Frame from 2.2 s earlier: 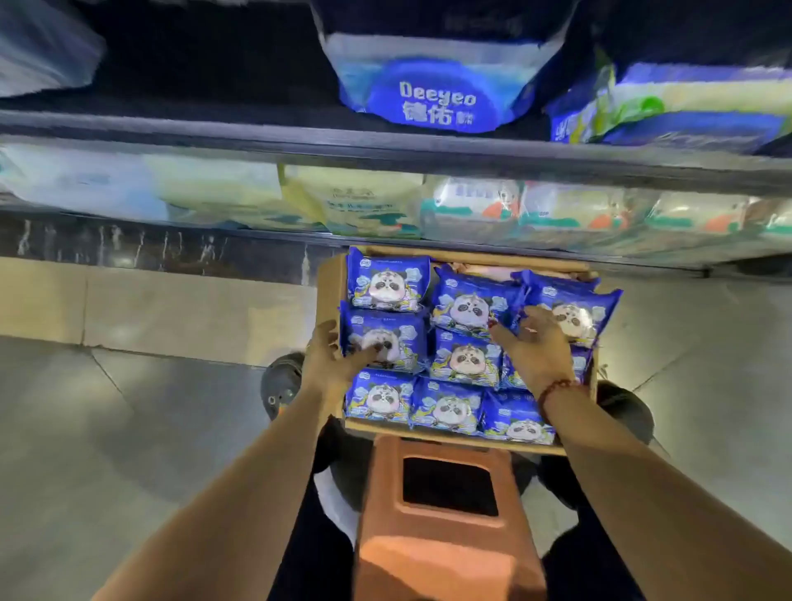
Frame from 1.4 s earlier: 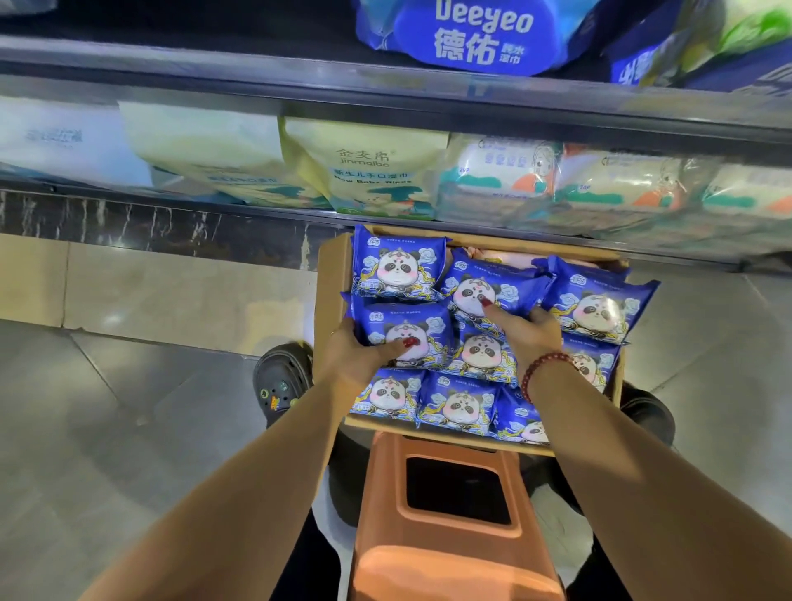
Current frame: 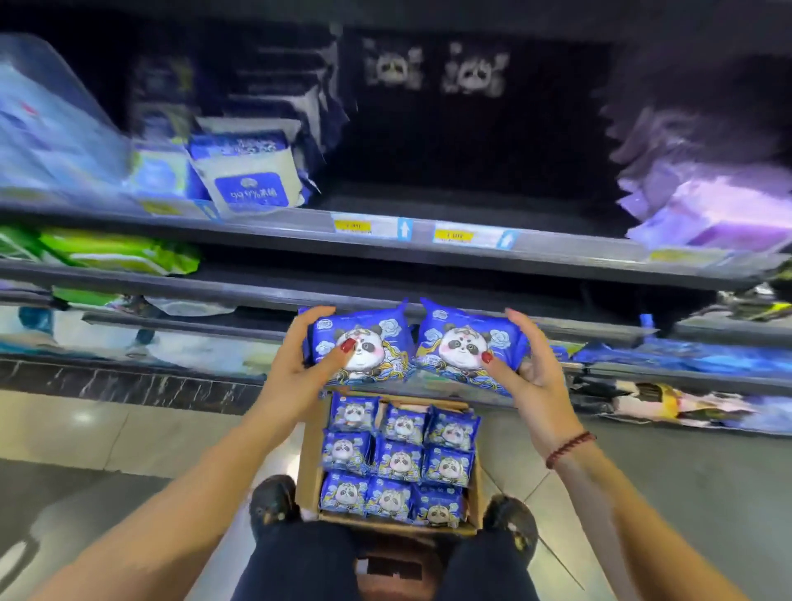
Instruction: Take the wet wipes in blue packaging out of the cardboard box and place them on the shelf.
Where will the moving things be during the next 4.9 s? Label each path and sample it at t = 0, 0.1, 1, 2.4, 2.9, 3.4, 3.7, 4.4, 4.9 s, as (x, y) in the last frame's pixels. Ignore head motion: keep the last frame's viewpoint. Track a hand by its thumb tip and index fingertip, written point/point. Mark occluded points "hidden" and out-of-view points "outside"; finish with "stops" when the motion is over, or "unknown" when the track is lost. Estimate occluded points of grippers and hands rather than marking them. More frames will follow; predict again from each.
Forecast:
blue panda wet wipes pack: (359, 347) (355, 330) (365, 173) hidden hidden (394, 139) (396, 131) (392, 80) (393, 81)
blue panda wet wipes pack: (468, 344) (476, 330) (500, 156) (548, 83) stops
left hand: (349, 348)/(340, 315) (346, 333)/(335, 300) (359, 168)/(333, 137) unknown
right hand: (483, 363)/(500, 316) (494, 349)/(512, 299) (513, 160)/(540, 117) (535, 98)/(575, 55) unknown

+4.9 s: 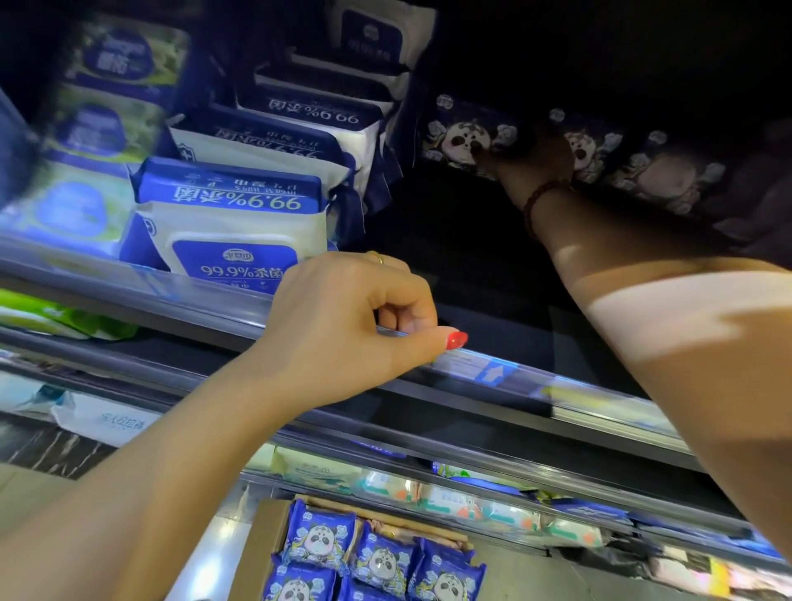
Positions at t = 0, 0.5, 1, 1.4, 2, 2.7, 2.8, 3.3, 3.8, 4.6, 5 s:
blue panda wet wipes pack: (319, 537) (319, 537) (319, 537) (319, 537) (319, 537) (331, 537) (339, 539) (333, 559) (350, 542) (481, 318) (486, 235)
blue panda wet wipes pack: (447, 579) (447, 579) (447, 579) (447, 579) (445, 579) (441, 582) (441, 580) (443, 581) (541, 596) (767, 382) (648, 245)
left hand: (463, 330)/(421, 346) (454, 335)/(458, 285) (341, 597)/(348, 500) outside/(301, 554) (312, 573)/(297, 523) (335, 554)/(327, 512) (337, 555)/(335, 514) (322, 582)/(322, 535) (337, 596)/(323, 510) (468, 376)/(452, 233) (471, 267)/(451, 173)
right hand: (476, 142)/(520, 120) (506, 193)/(547, 169) outside/(497, 517) outside/(425, 582) (424, 596)/(450, 568) (428, 599)/(451, 563) (429, 597)/(449, 561) outside/(454, 560) outside/(561, 572) (749, 435)/outside (630, 259)/(669, 196)

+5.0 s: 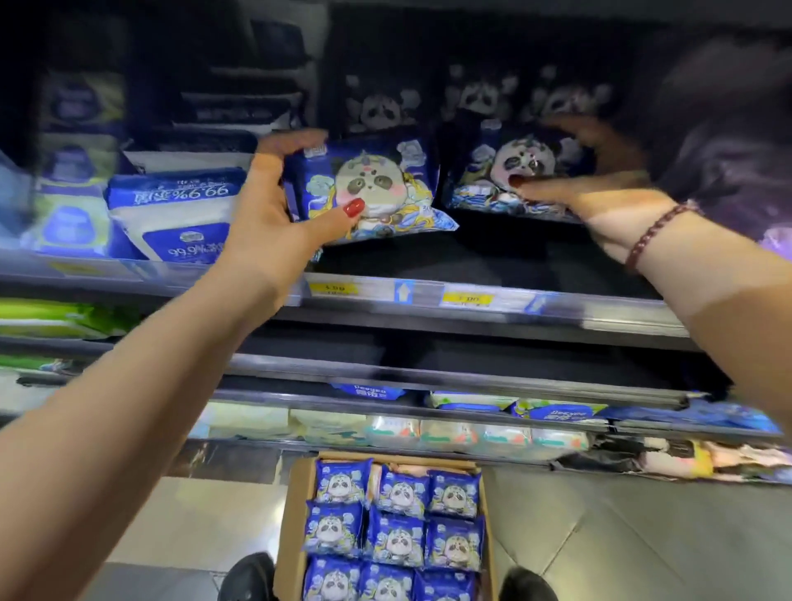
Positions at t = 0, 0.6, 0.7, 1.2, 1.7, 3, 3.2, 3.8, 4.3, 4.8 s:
blue panda wet wipes pack: (370, 186) (370, 178) (371, 178) (370, 181) (451, 186) (570, 118) (569, 118) (587, 116) stops
blue panda wet wipes pack: (517, 170) (481, 117) stops
left hand: (361, 212)/(325, 144) (364, 196)/(337, 123) (367, 195)/(342, 122) (364, 202)/(342, 124) (436, 209)/(424, 127) (408, 277)/(388, 283) (408, 275)/(388, 284) (402, 259)/(402, 236) (353, 430)/(351, 378) (338, 516)/(326, 486)
right hand: (503, 183)/(531, 125) (478, 141)/(499, 86) (477, 137)/(498, 77) (484, 130)/(513, 64) (466, 213)/(451, 168) (564, 145)/(596, 80) (566, 135)/(591, 82) (572, 158)/(577, 129) (478, 430)/(483, 377) (445, 532)/(454, 500)

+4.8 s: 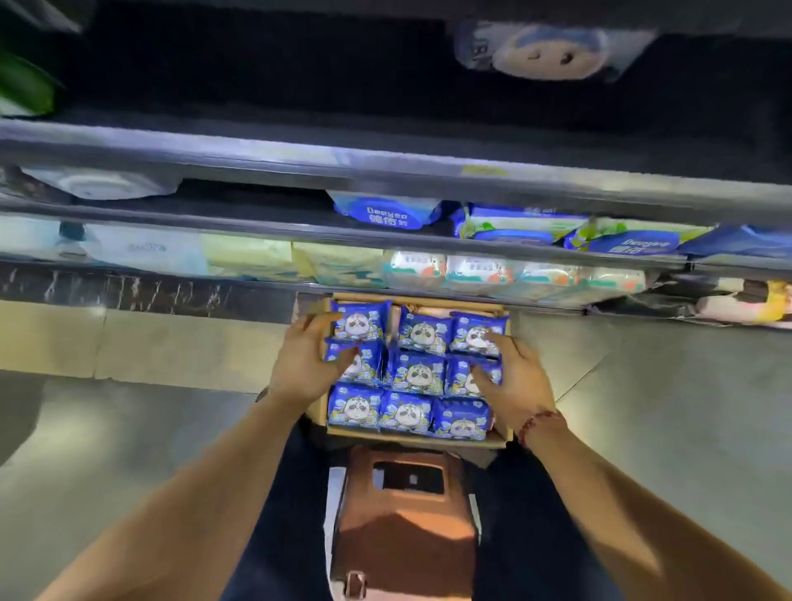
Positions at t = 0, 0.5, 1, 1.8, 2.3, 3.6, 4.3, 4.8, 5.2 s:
blue panda wet wipes pack: (354, 362) (350, 363) (353, 364) (366, 358) (345, 313) outside outside outside outside
blue panda wet wipes pack: (473, 377) (473, 375) (471, 376) (468, 369) (532, 337) outside outside outside outside
left hand: (354, 350)/(339, 322) (352, 373)/(334, 346) (367, 372)/(348, 338) (362, 367)/(360, 340) (332, 335)/(318, 278) outside outside outside outside
right hand: (475, 368)/(485, 338) (468, 391)/(486, 365) (457, 387)/(483, 358) (464, 378)/(474, 352) (524, 356)/(546, 296) outside outside outside outside

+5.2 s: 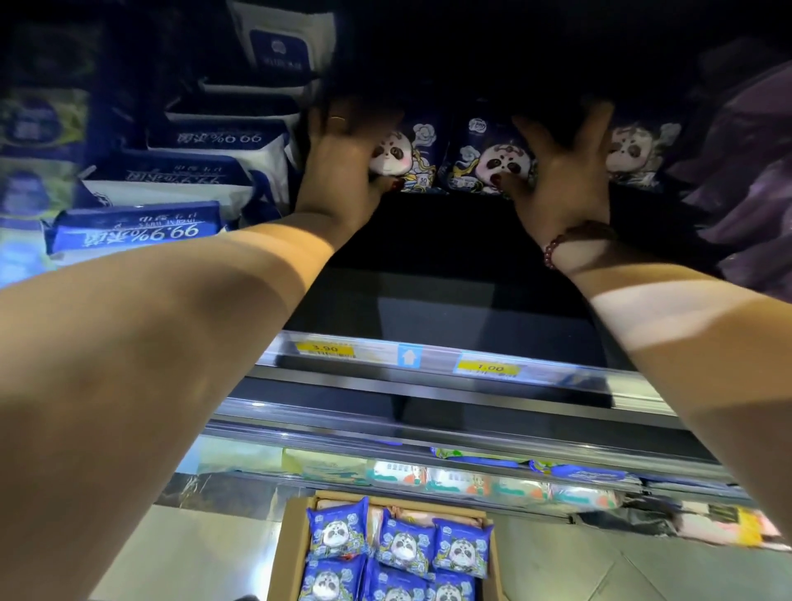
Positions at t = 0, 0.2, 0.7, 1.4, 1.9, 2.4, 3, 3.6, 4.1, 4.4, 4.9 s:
blue panda wet wipes pack: (398, 152) (398, 151) (385, 164) stops
blue panda wet wipes pack: (497, 156) (497, 156) (512, 172) stops
blue panda wet wipes pack: (337, 529) (337, 529) (337, 529) (337, 529) (339, 536) (342, 532) (353, 539) (345, 586) outside (378, 556) (410, 550)
blue panda wet wipes pack: (405, 545) (405, 545) (405, 545) (405, 545) (402, 547) (400, 542) (409, 542) (427, 592) outside (432, 592) outside
left hand: (380, 174)/(390, 104) (383, 171)/(393, 102) (380, 297)/(366, 224) outside/(306, 574) (346, 562)/(327, 527) (351, 539)/(333, 507) (334, 542)/(346, 528) (319, 580)/(332, 563) outside (352, 567)/(341, 536) outside/(365, 552)
right hand: (508, 173)/(523, 109) (507, 176)/(521, 107) (538, 350)/(566, 269) outside/(457, 570) (406, 563)/(417, 529) (397, 554)/(412, 520) (414, 551)/(417, 519) outside/(438, 565) outside/(436, 588) (429, 586)/(449, 550) outside/(558, 593)

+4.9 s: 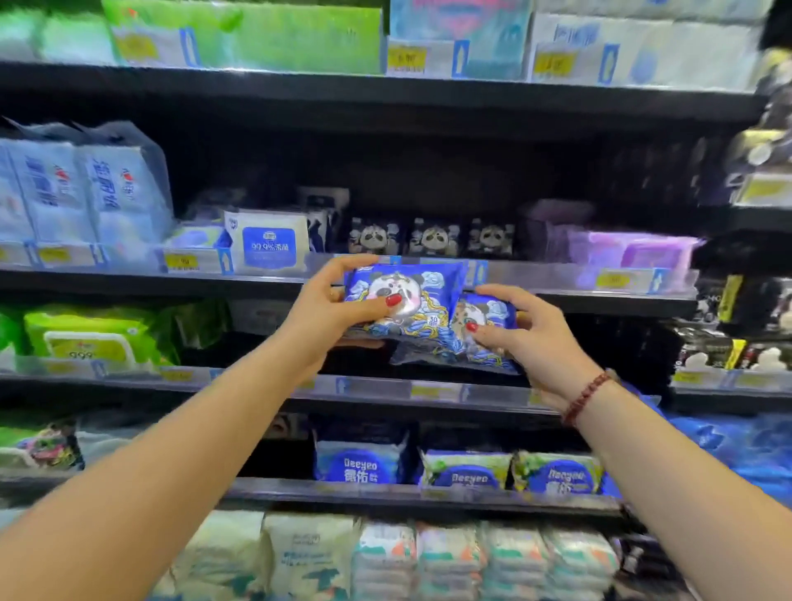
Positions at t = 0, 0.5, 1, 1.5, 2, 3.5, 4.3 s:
blue panda wet wipes pack: (402, 301) (397, 208) (392, 221) (395, 227) (397, 224) (437, 240) (439, 245)
blue panda wet wipes pack: (476, 330) (506, 214) (503, 224) (493, 234) stops
left hand: (395, 303)/(382, 262) (399, 205)/(378, 182) (387, 221)/(373, 195) (390, 225)/(379, 197) (393, 222)/(382, 195) (385, 251)/(364, 264) (369, 355)/(371, 320)
right hand: (471, 337)/(473, 296) (514, 217)/(521, 184) (504, 220)/(504, 198) (501, 238)/(498, 214) (438, 205)/(443, 203) (444, 251)/(445, 216) (420, 359)/(421, 322)

